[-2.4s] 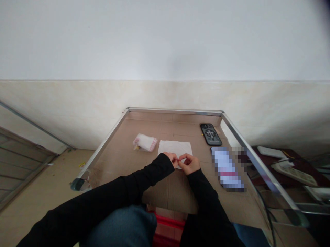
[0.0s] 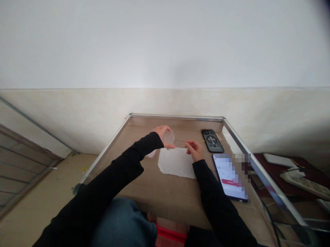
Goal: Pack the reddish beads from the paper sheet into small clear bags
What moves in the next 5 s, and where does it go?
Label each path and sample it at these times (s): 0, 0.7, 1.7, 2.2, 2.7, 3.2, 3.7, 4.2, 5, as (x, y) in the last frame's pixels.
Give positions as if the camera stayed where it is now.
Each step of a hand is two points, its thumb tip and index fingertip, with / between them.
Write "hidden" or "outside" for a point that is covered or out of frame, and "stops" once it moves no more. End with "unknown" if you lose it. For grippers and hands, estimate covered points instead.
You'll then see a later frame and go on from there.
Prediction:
small clear zip bag: (169, 137) (175, 148) (175, 147) (178, 146) (173, 145) (173, 144) (173, 144) (178, 144) (182, 146)
left hand: (174, 148)/(170, 132) (182, 160)/(176, 142) (176, 147)/(175, 151) (176, 148)/(175, 151) (177, 149)/(176, 150) (179, 151)/(178, 147) (178, 152)/(176, 150) (170, 157)/(170, 155) (177, 152)/(175, 150)
right hand: (186, 143)/(186, 143) (180, 149)/(178, 151) (178, 150)/(177, 150) (185, 146)/(185, 148) (180, 149)/(175, 148) (176, 150)/(172, 149) (175, 150)/(172, 149) (182, 145)/(179, 147) (190, 141)/(183, 143)

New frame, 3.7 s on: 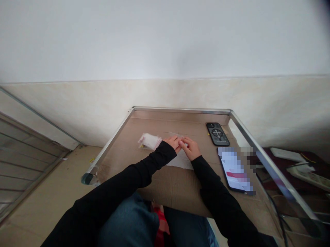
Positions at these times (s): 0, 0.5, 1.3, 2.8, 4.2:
small clear zip bag: (177, 137) (182, 137) (186, 139) (201, 134) (177, 131)
left hand: (182, 145)/(181, 143) (174, 149)/(175, 147) (182, 145)/(179, 143) (187, 144)/(186, 142) (173, 129)/(172, 128)
right hand: (180, 143)/(177, 142) (187, 138)/(184, 140) (195, 134)/(188, 136) (202, 135)/(200, 142) (176, 147)/(180, 151)

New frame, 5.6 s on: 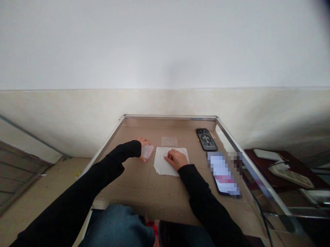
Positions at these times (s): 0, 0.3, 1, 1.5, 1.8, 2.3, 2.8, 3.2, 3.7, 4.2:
small clear zip bag: (147, 151) (147, 151) (168, 140) (171, 145) (171, 144) (169, 143) (168, 143) (169, 143) (170, 144) (173, 143)
small reddish bead: hidden (167, 155) (178, 145) (174, 145) (174, 145) (174, 145) (174, 146) hidden hidden hidden
left hand: (144, 162)/(151, 146) (144, 162)/(151, 146) (172, 150)/(168, 133) (178, 157)/(172, 141) (178, 157)/(173, 139) (177, 147)/(173, 149) (174, 147)/(173, 149) (173, 148)/(171, 150) (171, 142)/(169, 141) unknown
right hand: (166, 157)/(170, 158) (166, 157)/(168, 157) (179, 144)/(176, 148) (176, 146)/(174, 147) (177, 146)/(174, 147) (179, 144)/(172, 146) (175, 147)/(173, 146) (179, 146)/(179, 147) (179, 146)/(178, 147) (182, 143)/(182, 144)

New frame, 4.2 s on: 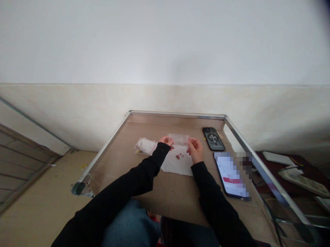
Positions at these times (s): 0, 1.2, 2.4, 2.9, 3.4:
small clear zip bag: (179, 141) (190, 137) (174, 133) (178, 131) (178, 137)
right hand: (188, 141)/(188, 141) (197, 138)/(190, 140) (186, 143)/(189, 151) (177, 149)/(180, 155) (176, 150)/(179, 153)

